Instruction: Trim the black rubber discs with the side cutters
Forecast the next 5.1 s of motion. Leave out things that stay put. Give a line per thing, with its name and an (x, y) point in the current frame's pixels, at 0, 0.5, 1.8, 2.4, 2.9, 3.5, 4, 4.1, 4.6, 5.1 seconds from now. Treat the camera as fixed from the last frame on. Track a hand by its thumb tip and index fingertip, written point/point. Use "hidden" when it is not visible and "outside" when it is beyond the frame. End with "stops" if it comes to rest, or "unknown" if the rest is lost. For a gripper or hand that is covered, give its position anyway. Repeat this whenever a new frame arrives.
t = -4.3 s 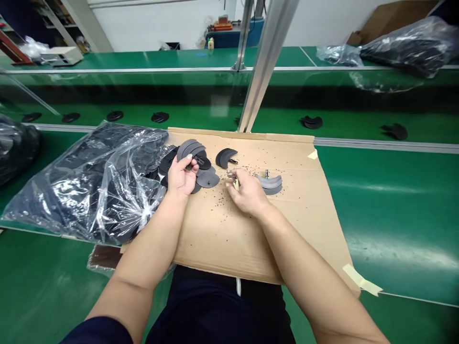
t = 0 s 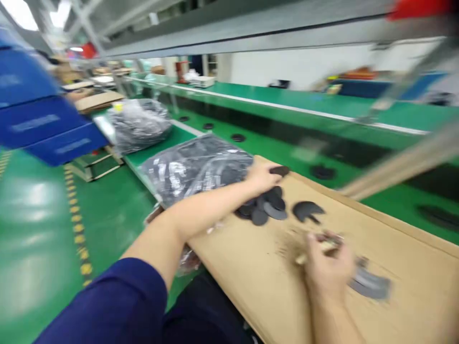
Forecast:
side cutters with cream handles: (324, 246) (327, 251) (310, 241) (307, 240) (305, 240) (308, 242) (316, 244) (314, 242) (294, 240) (289, 240)
curved black part with stem: (279, 171) (280, 155) stops
curved black part with stem: (322, 172) (322, 172) (281, 211) (280, 213) (280, 212) (281, 212) (287, 211) (284, 211) (280, 217) (281, 221)
left hand: (283, 174)/(288, 167) (313, 166)/(310, 157) (292, 214)/(287, 198) (293, 215)/(289, 201) (294, 215)/(287, 199) (294, 214)/(285, 200) (294, 217)/(286, 201) (292, 213)/(285, 201) (291, 208)/(292, 210) (296, 214)/(296, 215)
right hand: (317, 235)/(330, 238) (313, 239)/(326, 237) (302, 241)/(308, 228) (303, 241)/(308, 228) (305, 245)/(303, 230) (304, 243)/(299, 232) (307, 242)/(308, 229) (305, 242)/(306, 229) (292, 245)/(289, 230) (288, 244)/(287, 232)

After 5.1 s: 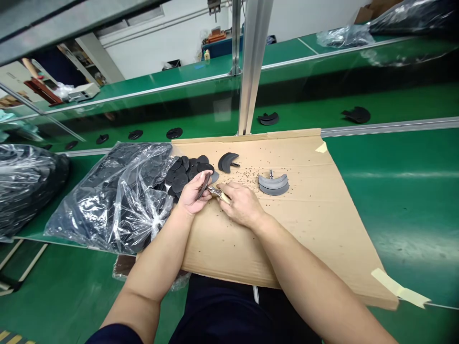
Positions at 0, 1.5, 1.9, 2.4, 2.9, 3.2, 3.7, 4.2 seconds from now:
side cutters with cream handles: (219, 194) (215, 160) (244, 172) (239, 176) (242, 176) (236, 180) (231, 189) (247, 177)
curved black part with stem: (203, 185) (184, 167) (209, 176) (215, 178) (217, 177) (214, 180) (215, 180) (198, 139)
black rubber disc: hidden (210, 173) (225, 178) hidden hidden hidden hidden hidden
left hand: (208, 173)/(211, 173) (193, 169)/(190, 171) (217, 178)/(217, 172) (221, 181)/(220, 173) (221, 180)/(220, 173) (216, 175)/(218, 174) (218, 178)/(220, 178) (202, 139)/(198, 133)
right hand: (220, 198)/(216, 189) (210, 168)/(211, 163) (229, 175)/(235, 170) (224, 180)/(229, 174) (224, 179)/(232, 177) (223, 183)/(224, 177) (224, 187)/(220, 184) (239, 174)/(242, 172)

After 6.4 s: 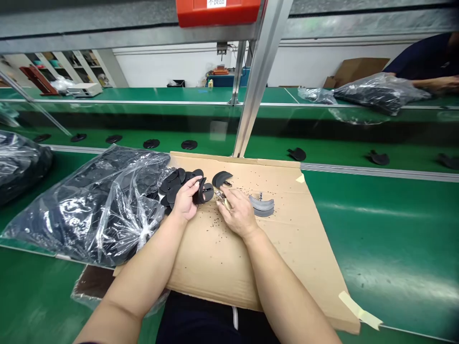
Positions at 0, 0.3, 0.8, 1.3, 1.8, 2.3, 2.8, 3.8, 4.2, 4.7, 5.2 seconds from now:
side cutters with cream handles: (223, 200) (221, 198) (220, 201) (231, 197) (221, 204) (215, 206) (212, 206) (217, 192) (208, 185) (233, 192) (230, 194)
curved black part with stem: (199, 189) (200, 192) (199, 192) (204, 188) (198, 191) (198, 195) (202, 197) (192, 174) (192, 176) (207, 187) (209, 188)
black rubber disc: (208, 192) (208, 192) (208, 192) (208, 192) (208, 192) (208, 192) (208, 192) (206, 192) (207, 195) (218, 190) hidden
left hand: (201, 183)/(201, 177) (202, 184)/(202, 177) (202, 184)/(202, 179) (207, 188)/(201, 177) (201, 181)/(201, 180) (203, 184)/(207, 184) (208, 187)/(210, 187) (191, 175)/(188, 174) (191, 179)/(186, 176) (212, 187)/(211, 182) (215, 192)/(212, 184)
right hand: (218, 202)/(218, 187) (219, 202)/(218, 188) (223, 204)/(216, 193) (224, 198)/(222, 188) (217, 207)/(213, 193) (215, 211)/(209, 197) (215, 213)/(209, 202) (215, 196)/(210, 184) (213, 193)/(208, 188) (222, 191)/(224, 189) (220, 193)/(220, 190)

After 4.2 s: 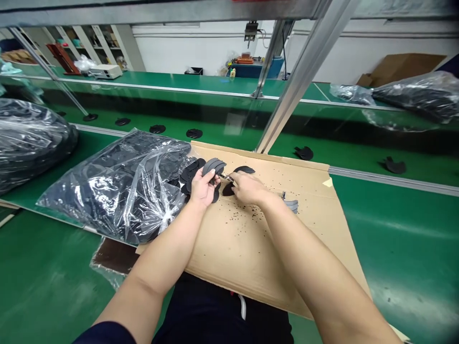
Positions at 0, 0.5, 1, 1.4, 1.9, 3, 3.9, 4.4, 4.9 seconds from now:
side cutters with cream handles: (230, 179) (259, 189) (255, 190) (258, 192) (254, 194) (279, 193) (269, 191) (254, 188) (246, 190)
curved black part with stem: (213, 168) (240, 180) (244, 182) (246, 185) (248, 187) hidden hidden (237, 138) (237, 138)
curved black part with stem: (304, 153) (304, 153) (304, 153) (304, 153) (304, 153) (304, 153) (285, 146) (224, 177) (225, 178)
black rubber disc: (228, 189) (241, 185) hidden hidden hidden hidden hidden hidden hidden
left hand: (216, 170)/(210, 168) (239, 181)/(236, 176) (242, 186)/(237, 178) (245, 190)/(241, 183) (239, 184)/(239, 183) (294, 154)/(297, 148) (288, 144)/(288, 136) (234, 174)/(228, 166) (232, 177)/(229, 165)
right hand: (234, 187)/(229, 182) (248, 187)/(248, 184) (245, 188)/(244, 185) (243, 189)/(244, 189) (246, 191)/(241, 188) (277, 184)/(271, 182) (262, 181)/(274, 179) (248, 191)/(249, 177) (244, 194)/(242, 180)

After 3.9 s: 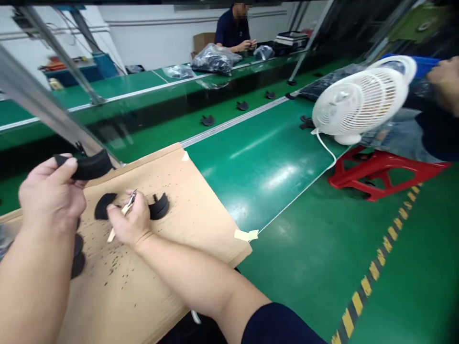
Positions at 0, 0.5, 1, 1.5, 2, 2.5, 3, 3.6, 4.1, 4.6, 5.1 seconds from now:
side cutters with cream handles: (126, 208) (103, 223) (92, 233) (99, 229) (104, 225) (99, 233) (99, 239) (99, 244) (96, 243) (100, 222) (64, 237)
curved black part with stem: (86, 165) (55, 241) (58, 241) (63, 240) (63, 239) (63, 239) (69, 246) (72, 247) (67, 245) outside outside
left hand: (84, 163)/(74, 156) (57, 232)/(53, 223) (57, 236)/(51, 222) (60, 236)/(58, 221) (60, 233)/(61, 228) (54, 229)/(58, 228) (66, 231)/(67, 229) (70, 233)/(76, 228) (69, 231)/(74, 229) outside outside
right hand: (107, 208)/(124, 193) (97, 231)/(88, 215) (92, 239)/(79, 228) (108, 230)/(86, 227) (95, 233)/(86, 222) (93, 240)/(78, 228) (103, 244)/(84, 238) (109, 246)/(92, 243) (100, 247)/(78, 247) (88, 236)/(87, 228) (65, 252)/(64, 235)

